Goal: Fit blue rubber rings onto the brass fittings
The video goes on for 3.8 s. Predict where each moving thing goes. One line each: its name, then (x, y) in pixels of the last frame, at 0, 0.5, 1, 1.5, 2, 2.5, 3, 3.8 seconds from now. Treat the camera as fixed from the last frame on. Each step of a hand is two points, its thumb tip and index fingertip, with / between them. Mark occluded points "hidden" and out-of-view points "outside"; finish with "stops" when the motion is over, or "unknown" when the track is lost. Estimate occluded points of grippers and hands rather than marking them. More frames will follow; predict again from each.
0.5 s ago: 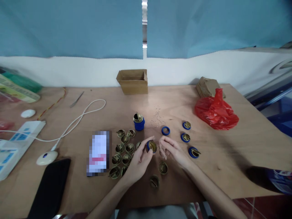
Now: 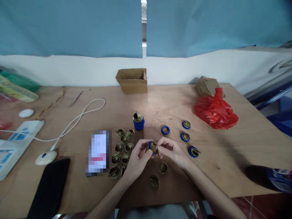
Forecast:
brass fitting with blue ring: (153, 148) (152, 149) (152, 150) (152, 150) (153, 150) (152, 147) (151, 148) (185, 150)
left hand: (153, 149)/(153, 143) (153, 150)/(155, 144) (147, 150)/(152, 147) (147, 152)/(151, 150) (148, 154)/(151, 150) (150, 152)/(149, 146) (152, 152)/(147, 140) (158, 158)/(159, 157)
right hand: (158, 148)/(158, 149) (157, 151)/(159, 153) (154, 157)/(152, 159) (156, 157)/(151, 159) (158, 154)/(151, 158) (156, 153)/(156, 154) (161, 146)/(160, 146) (189, 148)/(188, 150)

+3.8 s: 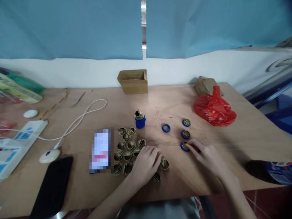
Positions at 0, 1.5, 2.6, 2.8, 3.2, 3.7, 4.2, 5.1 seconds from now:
brass fitting: (156, 178) (159, 178) (156, 142) (155, 142) (155, 145) (154, 143) (156, 144) (157, 144)
blue rubber ring: hidden (173, 171) (155, 142) (154, 142) (155, 145) (154, 142) (156, 143) (157, 143)
left hand: (159, 155)/(160, 154) (158, 177)/(160, 172) (152, 144)/(152, 138) (152, 145)/(148, 138) (151, 145)/(148, 140) (150, 142)/(148, 138) (153, 144)/(154, 140) (154, 145)/(156, 139)
right hand: (189, 144)/(188, 147) (177, 180)/(167, 168) (156, 149)/(153, 135) (155, 150)/(153, 135) (153, 152)/(151, 136) (160, 142)/(156, 139) stops

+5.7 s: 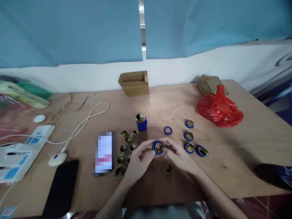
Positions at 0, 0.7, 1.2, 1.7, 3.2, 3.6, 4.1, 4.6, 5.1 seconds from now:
brass fitting: (158, 147) (158, 148) (158, 153) (156, 146) stops
left hand: (155, 150)/(156, 142) (156, 151)/(157, 146) (154, 148)/(157, 149) (153, 147)/(156, 143) (156, 153)/(157, 147) stops
right hand: (162, 148)/(156, 146) (163, 145)/(158, 145) (163, 148)/(158, 149) (162, 145)/(159, 146) (169, 121)/(165, 121) (170, 120)/(167, 121) (166, 120)/(169, 120) (167, 121)/(169, 119) (165, 123)/(167, 122)

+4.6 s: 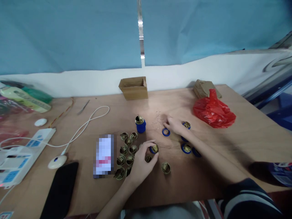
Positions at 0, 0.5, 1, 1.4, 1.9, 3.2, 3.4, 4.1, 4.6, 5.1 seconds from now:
brass fitting: (154, 148) (154, 149) (154, 147) (153, 150) (155, 152) (155, 153) (157, 155) stops
blue rubber ring: (153, 150) (153, 150) (153, 148) (153, 150) (155, 153) (154, 154) (156, 157) stops
left hand: (155, 152)/(156, 146) (155, 153)/(156, 147) (155, 152)/(152, 143) (155, 155)/(150, 147) (155, 156)/(155, 149) (154, 157)/(153, 148) (160, 160)/(154, 148) (161, 160)/(156, 151) (163, 162)/(156, 152) (163, 161)/(156, 150)
right hand: (165, 123)/(167, 122) (163, 125)/(165, 124) (167, 124)/(169, 126) (162, 148)/(164, 152) (159, 149)/(161, 152) (155, 153)/(160, 155) (158, 150)/(161, 154) (158, 148)/(161, 155) (161, 149)/(162, 156) (157, 150)/(160, 146)

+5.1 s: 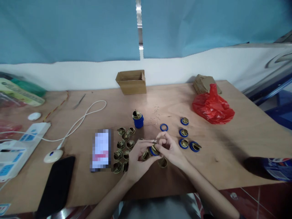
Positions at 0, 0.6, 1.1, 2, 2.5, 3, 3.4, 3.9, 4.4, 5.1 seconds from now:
brass fitting: (155, 150) (155, 144) (169, 140) (188, 136) (196, 135) stops
blue rubber ring: (154, 151) (154, 146) (169, 141) (188, 138) (196, 136) stops
brass fitting: (162, 162) (162, 162) (162, 162) (164, 163) (153, 148) (154, 142) (155, 140) (155, 142) stops
blue rubber ring: (164, 127) (164, 127) (164, 127) (164, 127) (164, 126) (155, 143) stops
left hand: (160, 156)/(153, 145) (154, 150)/(155, 138) (157, 153)/(159, 139) (166, 165)/(168, 157) (159, 150)/(157, 145) (155, 147)/(154, 138) (154, 142)/(152, 133) (153, 142)/(153, 135) (151, 141)/(152, 134) (151, 140)/(153, 137)
right hand: (154, 145)/(157, 141) (160, 148)/(161, 144) (172, 139)/(176, 150) (175, 131)/(174, 130) (163, 128)/(164, 125) (156, 148)/(152, 142) (157, 144)/(152, 138) (156, 146)/(152, 139) (159, 141)/(155, 139) (159, 143)/(155, 142)

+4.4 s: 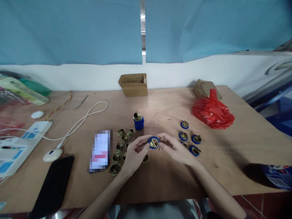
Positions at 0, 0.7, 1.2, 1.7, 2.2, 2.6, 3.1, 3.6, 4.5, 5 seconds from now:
brass fitting: (154, 144) (153, 145) (153, 140) (152, 140) (148, 142) (147, 141) (148, 143) (148, 142) (149, 145) (149, 149)
blue rubber ring: (154, 142) (153, 143) (153, 140) (151, 138) (149, 139) (147, 142) (148, 144) (147, 143) (148, 145) (150, 147)
left hand: (151, 143)/(152, 136) (150, 142)/(152, 140) (152, 144)/(152, 136) (150, 143)/(151, 135) (152, 146)/(150, 133) (152, 147)/(147, 134) (153, 148)/(151, 137) (153, 148)/(150, 136) (154, 149)/(152, 138) (152, 150)/(154, 142)
right hand: (159, 143)/(155, 141) (158, 146)/(154, 144) (157, 146)/(154, 136) (157, 142)/(153, 136) (156, 142)/(152, 140) (160, 132)/(159, 128) (155, 125)/(156, 123) (156, 129)/(151, 127) (154, 145)/(156, 145) (153, 149)/(157, 148)

